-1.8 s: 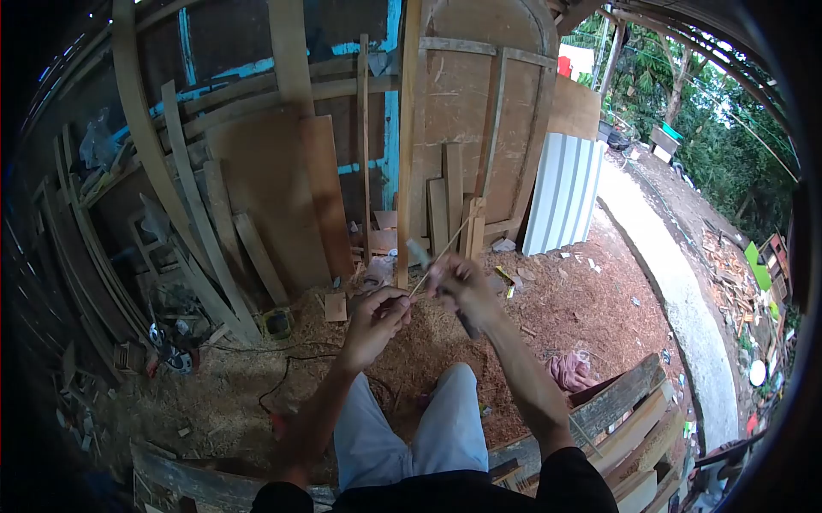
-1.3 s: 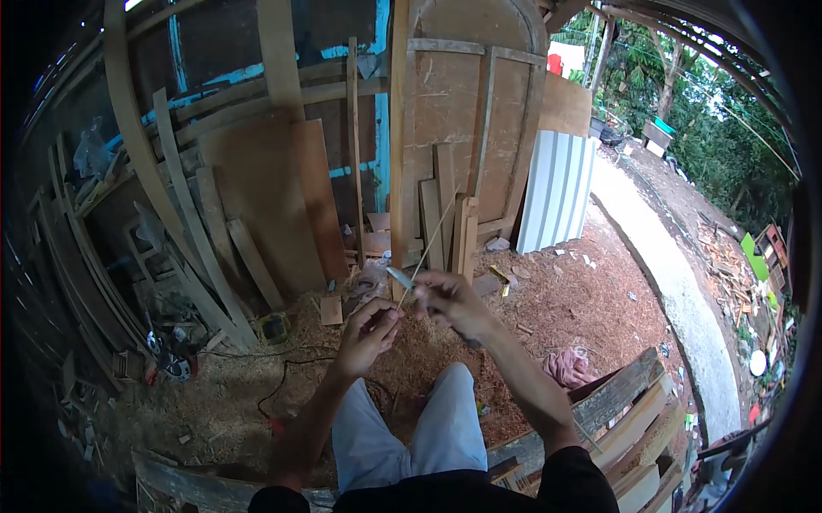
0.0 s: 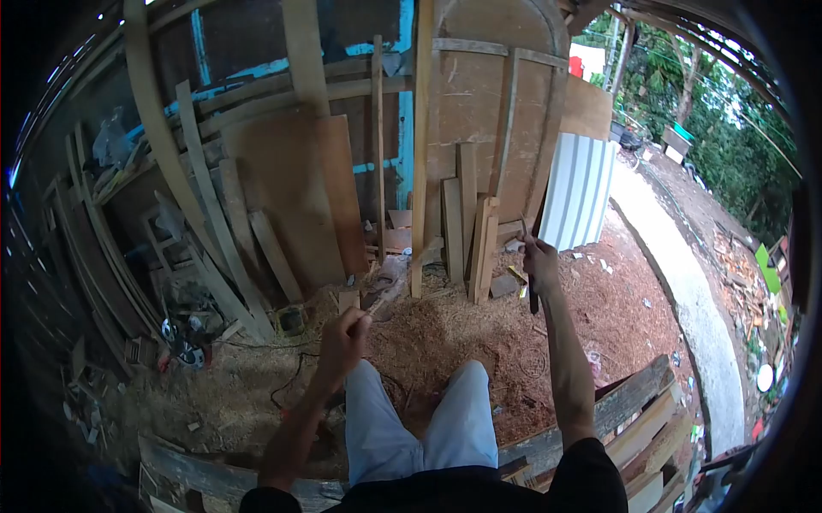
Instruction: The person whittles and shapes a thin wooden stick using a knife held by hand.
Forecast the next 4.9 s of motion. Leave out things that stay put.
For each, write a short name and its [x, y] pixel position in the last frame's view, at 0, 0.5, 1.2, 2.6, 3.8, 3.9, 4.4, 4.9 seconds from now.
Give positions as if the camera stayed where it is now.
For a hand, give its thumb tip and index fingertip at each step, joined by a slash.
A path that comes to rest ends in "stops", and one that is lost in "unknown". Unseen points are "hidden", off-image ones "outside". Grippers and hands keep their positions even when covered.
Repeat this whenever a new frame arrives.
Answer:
thin wooden stick: [393, 286] [439, 266] [425, 300] [440, 266] [428, 284] [428, 282] stops
knife with black handle: [530, 271] [448, 315] [509, 288] [442, 309] [457, 294] [457, 291] [430, 315] [428, 314]
left hand: [366, 318]/[366, 318] [412, 309]/[415, 305] [401, 329]/[404, 329] [412, 312]/[420, 318] [406, 314]/[413, 323] stops
right hand: [528, 233]/[518, 245] [433, 285]/[425, 290] [495, 250]/[487, 254] [428, 302]/[424, 307] [440, 269]/[436, 278] [444, 268]/[438, 276] [422, 297]/[417, 302] [414, 301]/[410, 307]

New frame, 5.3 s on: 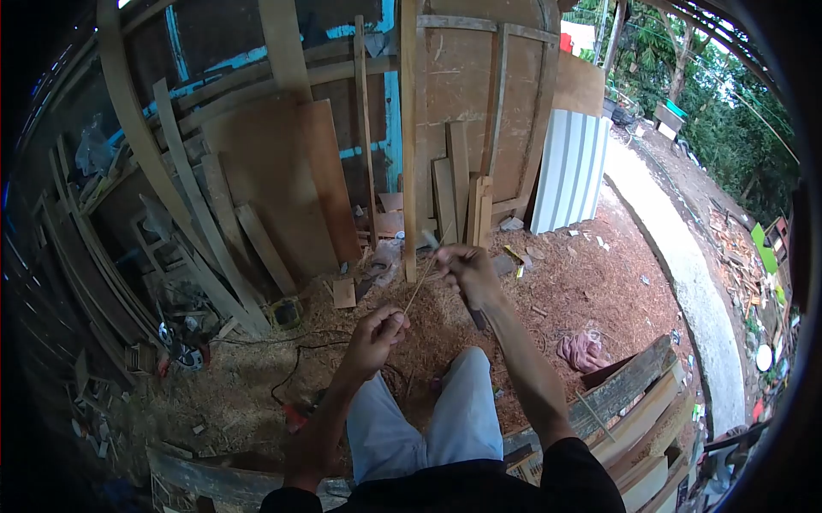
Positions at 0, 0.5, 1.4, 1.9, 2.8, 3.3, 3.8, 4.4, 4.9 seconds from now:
thin wooden stick: [419, 286] [421, 297] [421, 275] [427, 269] [425, 265] [420, 263] [401, 270] [422, 267] [434, 258]
knife with black handle: [457, 280] [470, 277] [444, 295] [455, 279] [450, 281] [445, 260] [468, 266] [452, 278] [450, 291]
left hand: [400, 317]/[405, 328] [403, 319]/[408, 331] [401, 308]/[405, 310] [407, 307]/[407, 298] [392, 314]/[398, 306] [395, 308]/[401, 302] [380, 315]/[388, 309] [398, 313]/[405, 312] [399, 309]/[404, 311]
right hand: [434, 263]/[428, 269] [460, 242]/[454, 249] [425, 276]/[422, 281] [447, 246]/[429, 249] [431, 261]/[425, 267] [430, 245]/[428, 257] [456, 226]/[447, 235] [435, 252]/[426, 260] [431, 271]/[424, 278]

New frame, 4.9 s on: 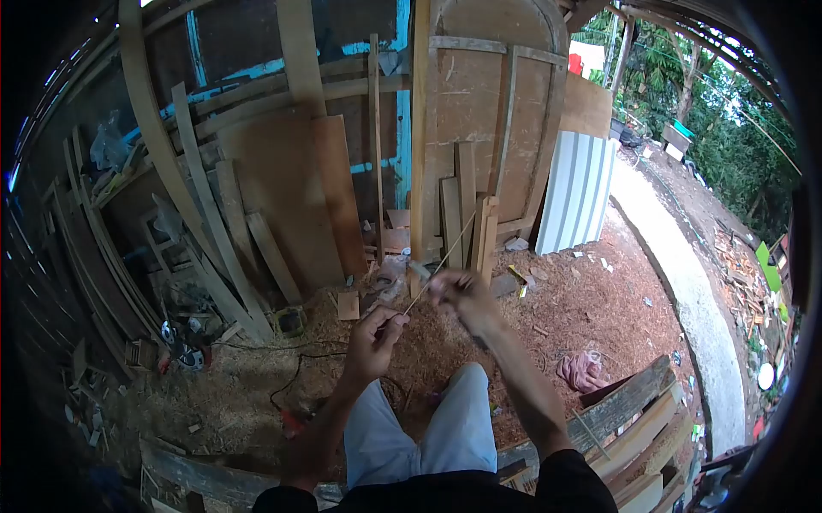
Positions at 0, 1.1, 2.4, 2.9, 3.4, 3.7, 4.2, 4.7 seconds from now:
thin wooden stick: [435, 272] [420, 295] [421, 290] [403, 295] [389, 290] [394, 294] [397, 288] [410, 296]
knife with black handle: [450, 304] [469, 283] [465, 291] [463, 291] [427, 269] [404, 279] [434, 257] [416, 292]
left hand: [400, 318]/[405, 321] [390, 329]/[395, 336] [380, 334]/[380, 333] [395, 309]/[404, 303] [389, 295]/[396, 283] [392, 290]/[401, 277] [396, 291]/[402, 271] [410, 300]/[416, 282]
right hand: [432, 284]/[425, 291] [454, 261]/[451, 268] [454, 256]/[450, 259] [454, 267]/[445, 273] [430, 284]/[429, 269] [428, 300]/[418, 266] [432, 269]/[427, 266] [431, 280]/[436, 280]

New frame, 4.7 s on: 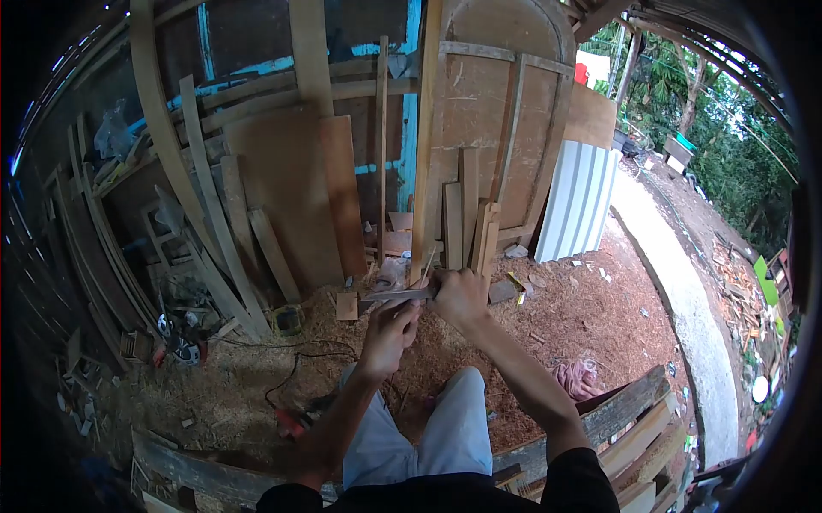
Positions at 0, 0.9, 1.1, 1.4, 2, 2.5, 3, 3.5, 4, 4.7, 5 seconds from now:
thin wooden stick: [415, 298] [415, 315] [411, 315] [406, 313] [420, 315] [415, 316] [411, 320] [416, 320] [414, 317] [413, 318] [420, 320]
knife with black handle: [420, 294] [423, 305] [447, 272] [430, 291] [450, 277] [430, 304] [421, 309] [426, 306] [460, 282] [464, 270] [469, 261]
left hand: [416, 302]/[421, 284] [418, 313]/[424, 291] [413, 319]/[420, 297] [406, 309]/[415, 287] [416, 323]/[423, 299] [417, 318]/[424, 303] [409, 313]/[417, 295] [417, 321]/[421, 303] [416, 324]/[418, 300] [412, 323]/[421, 310] [414, 334]/[424, 323]
right hand: [435, 283]/[440, 283] [439, 294]/[437, 290] [456, 272]/[456, 273] [438, 290]/[440, 288] [454, 281]/[462, 280] [443, 299]/[442, 296] [429, 307]/[434, 298] [437, 296]/[442, 296] [457, 286]/[459, 291] [445, 269]/[442, 282] [448, 261]/[444, 273]

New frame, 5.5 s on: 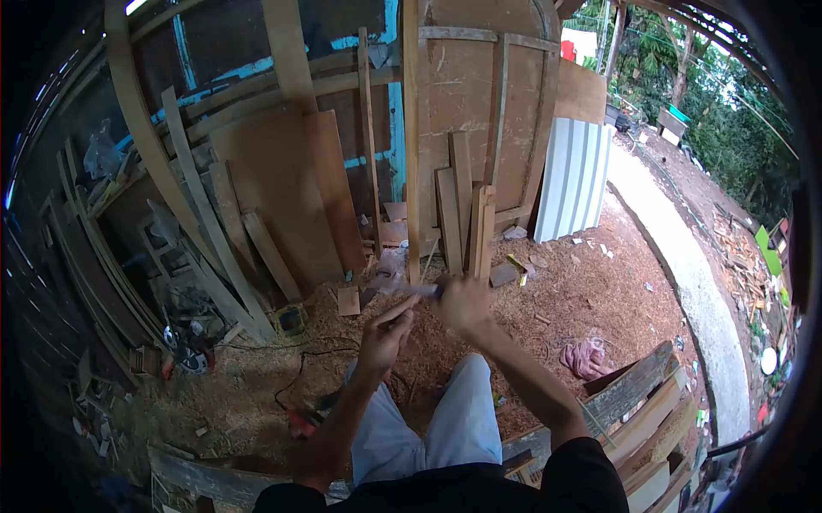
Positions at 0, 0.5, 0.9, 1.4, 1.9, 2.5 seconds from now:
thin wooden stick: [415, 292] [414, 297] [411, 302] [420, 311] [412, 319] [403, 314]
knife with black handle: [433, 291] [476, 250] [430, 291] [421, 316] [419, 312] [445, 275]
left hand: [411, 313]/[416, 297] [406, 323]/[410, 302] [408, 323]/[408, 306] [411, 331]/[414, 316] [407, 336]/[408, 319] [397, 337]/[399, 320]
right hand: [442, 288]/[442, 285] [474, 248]/[483, 252] [442, 285]/[442, 283] [437, 303]/[437, 300] [429, 305]/[429, 305] [453, 281]/[456, 280]

